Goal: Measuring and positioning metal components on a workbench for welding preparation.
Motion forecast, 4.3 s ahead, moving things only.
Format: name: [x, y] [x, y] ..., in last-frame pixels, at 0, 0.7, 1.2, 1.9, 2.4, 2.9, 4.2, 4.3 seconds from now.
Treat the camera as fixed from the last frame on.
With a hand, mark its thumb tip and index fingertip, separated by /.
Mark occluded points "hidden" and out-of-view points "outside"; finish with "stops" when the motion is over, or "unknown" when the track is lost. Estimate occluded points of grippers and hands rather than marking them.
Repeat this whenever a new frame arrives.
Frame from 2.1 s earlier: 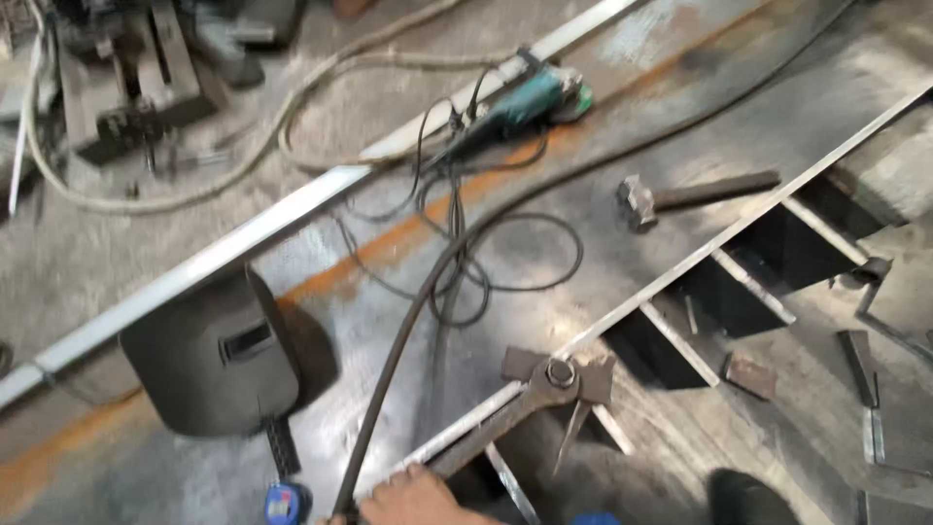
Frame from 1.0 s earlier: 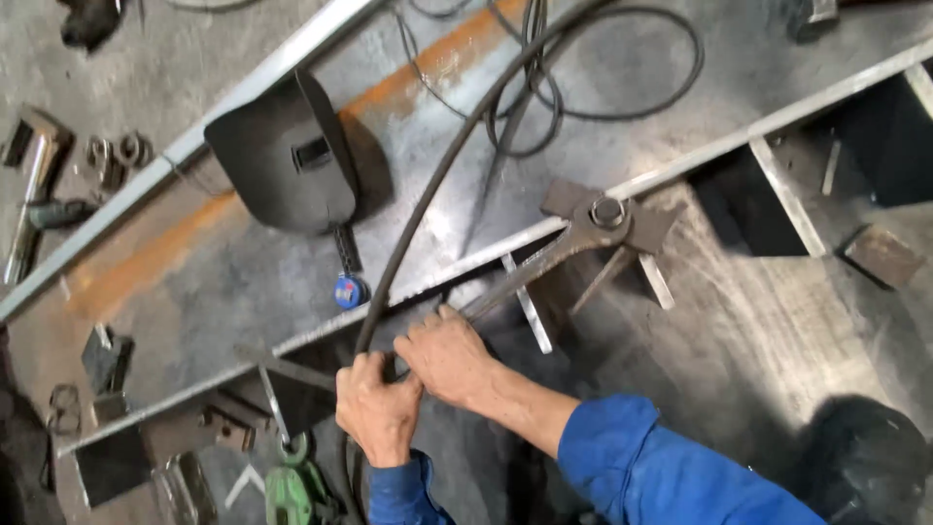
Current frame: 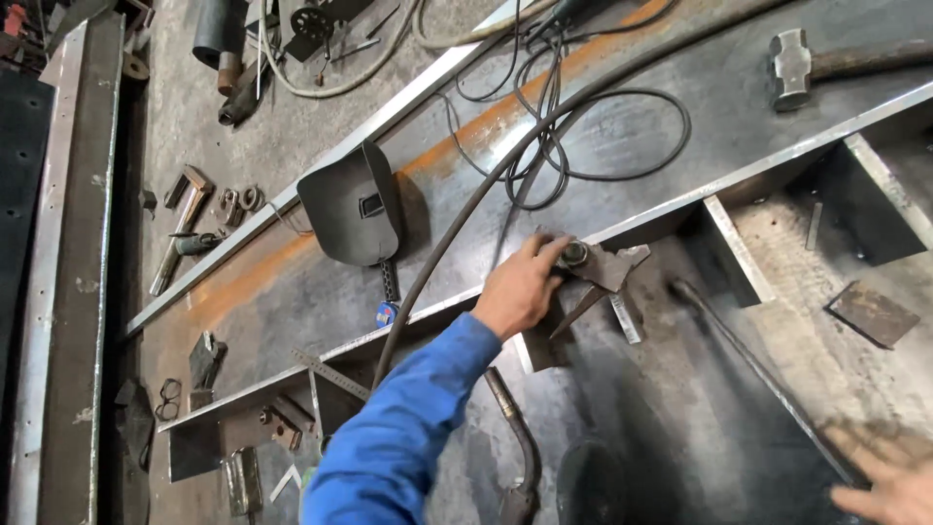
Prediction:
large rusty combination wrench: [780, 394] [795, 407] [787, 396] [784, 391] [781, 384] stops
left hand: [561, 283]/[569, 243] [574, 250]/[559, 218] [553, 249]/[547, 224] [544, 246]/[543, 232] [556, 279]/[562, 231] [584, 294]/[546, 281] [587, 247]/[548, 251] [585, 257]/[547, 267]
right hand: [862, 498]/[837, 469] [862, 497]/[824, 457] [843, 480]/[816, 449] [841, 468]/[812, 436] [814, 449]/[798, 416] [807, 448]/[799, 418] stops

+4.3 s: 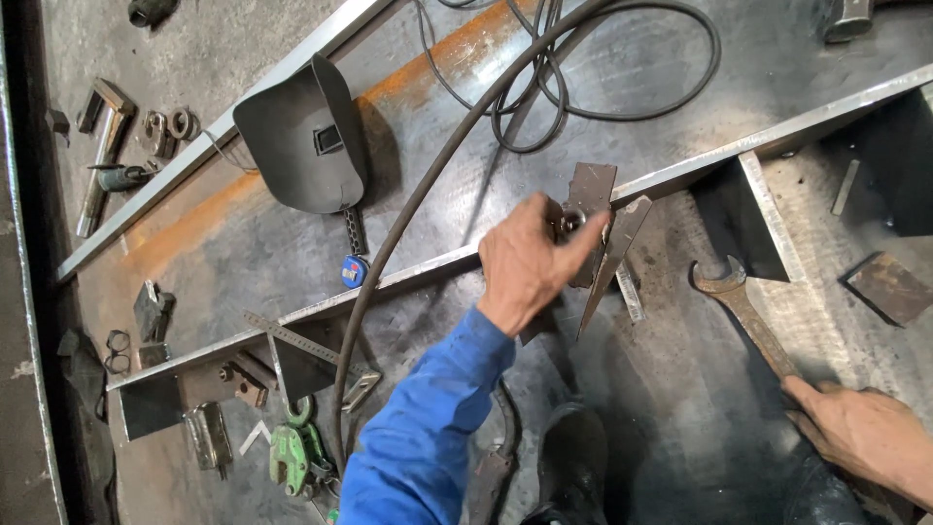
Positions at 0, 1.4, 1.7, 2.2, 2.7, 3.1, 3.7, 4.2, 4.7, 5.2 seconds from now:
large rusty combination wrench: [776, 357] [780, 364] [778, 369] [811, 371] [771, 201] [645, 110] [661, 97] [633, 244] [595, 443] [772, 404]
steel hex nut: [570, 222] [618, 381] [621, 413] stops
rectangular steel plate with hole: [588, 216] [633, 361] [660, 364] stops
tapered steel wedge: [615, 258] [615, 258] [616, 255] [639, 360] [625, 396] stops
long threaded bolt with foot: hidden [581, 225] [581, 225] [581, 225] [581, 225] [581, 225] [596, 239] [588, 291] [580, 343] [658, 349]
left hand: [605, 228]/[554, 236] [635, 402]/[600, 352] [617, 314]/[581, 294] [611, 406]/[602, 388] [486, 221]/[481, 218] [460, 199]/[460, 221] [457, 199]/[460, 221] [456, 206]/[463, 225] [454, 211]/[461, 231] [459, 207]/[462, 223]
right hand: [795, 420]/[794, 391] [788, 418]/[794, 393] [790, 418]/[807, 391] [842, 435]/[858, 436] [879, 30]/[836, 74] outside/[665, 5] outside/[684, 12] unknown

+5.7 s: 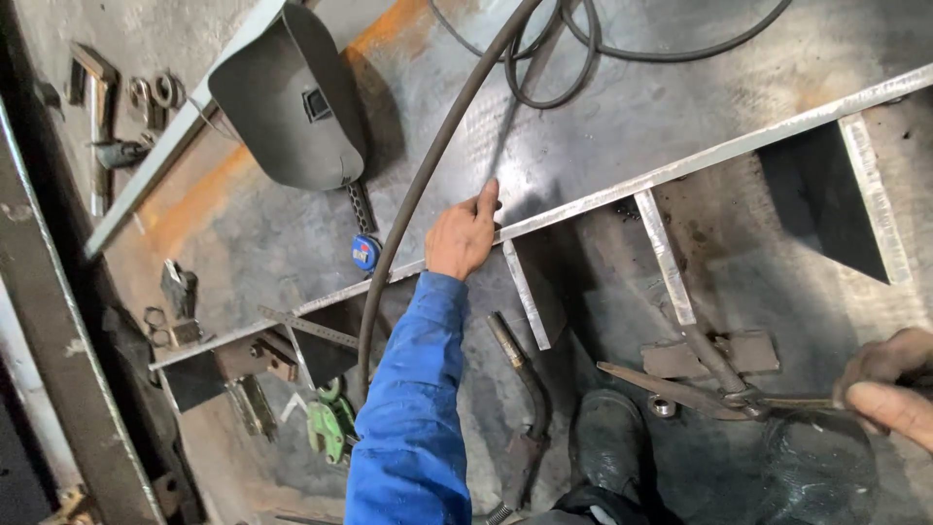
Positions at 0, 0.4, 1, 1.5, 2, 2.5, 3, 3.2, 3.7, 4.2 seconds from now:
large rusty combination wrench: [816, 403] [827, 422] [772, 414] [768, 405] [770, 411] [828, 440] [802, 457] [736, 482] [681, 516] [663, 499]
long threaded bolt with foot: [710, 354] [709, 357] [722, 332] [727, 323] [719, 329] [709, 337] [693, 343] [688, 338] [704, 344] [707, 348]
left hand: [493, 185]/[495, 205] [482, 183]/[489, 209] [433, 222]/[435, 219] [449, 262]/[430, 257] [459, 261]/[434, 254] [464, 258]/[441, 249] [463, 254]/[444, 243] [470, 251]/[445, 243] [475, 243]/[450, 238] [477, 243]/[449, 237]
right hand: [861, 386]/[876, 392] [769, 429]/[784, 416] [814, 421]/[834, 415] [780, 412]/[807, 406] [781, 414]/[800, 405] [759, 421]/[783, 412] [707, 430]/[735, 430] [668, 458]/[687, 443] [641, 512]/[682, 495] [661, 505]/[684, 492]

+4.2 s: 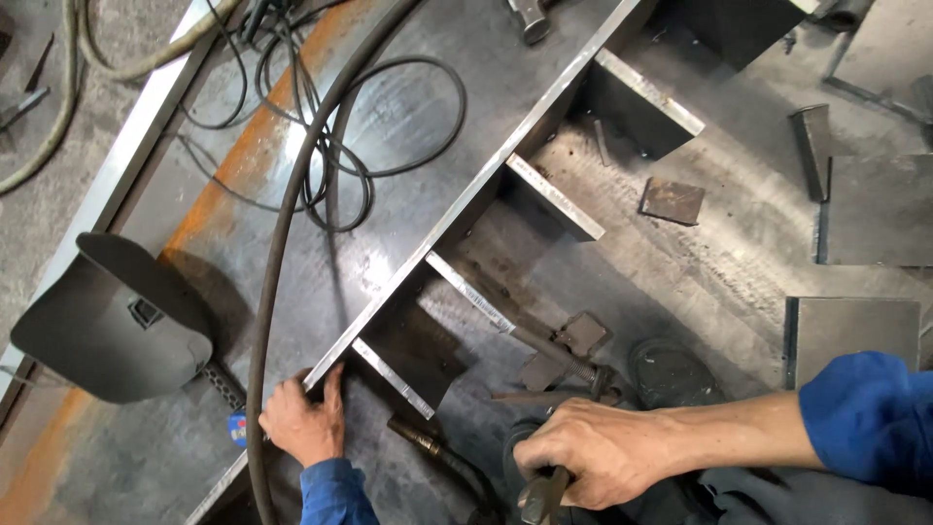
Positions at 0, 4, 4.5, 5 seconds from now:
large rusty combination wrench: [547, 493] hidden hidden [540, 439]
long threaded bolt with foot: [558, 354] [573, 354] [580, 353] [583, 352]
right hand: [548, 500]/[557, 476] [531, 445]/[552, 431] [538, 456]/[539, 443] [541, 459]/[551, 442]

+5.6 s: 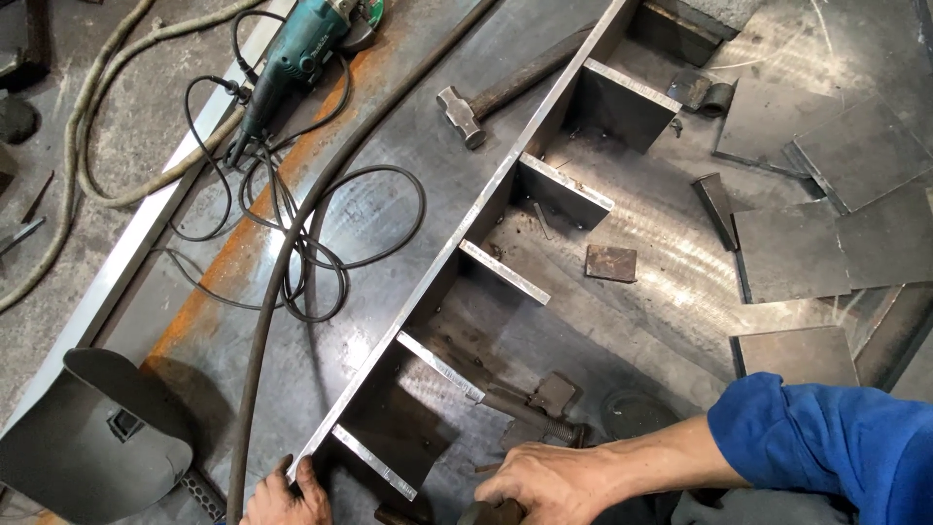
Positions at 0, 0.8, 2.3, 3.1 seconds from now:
long threaded bolt with foot: [531, 416] [523, 426] [504, 430] [496, 430]
right hand: outside/[508, 510] [497, 522]/[498, 507] outside/[488, 516] outside/[498, 515]

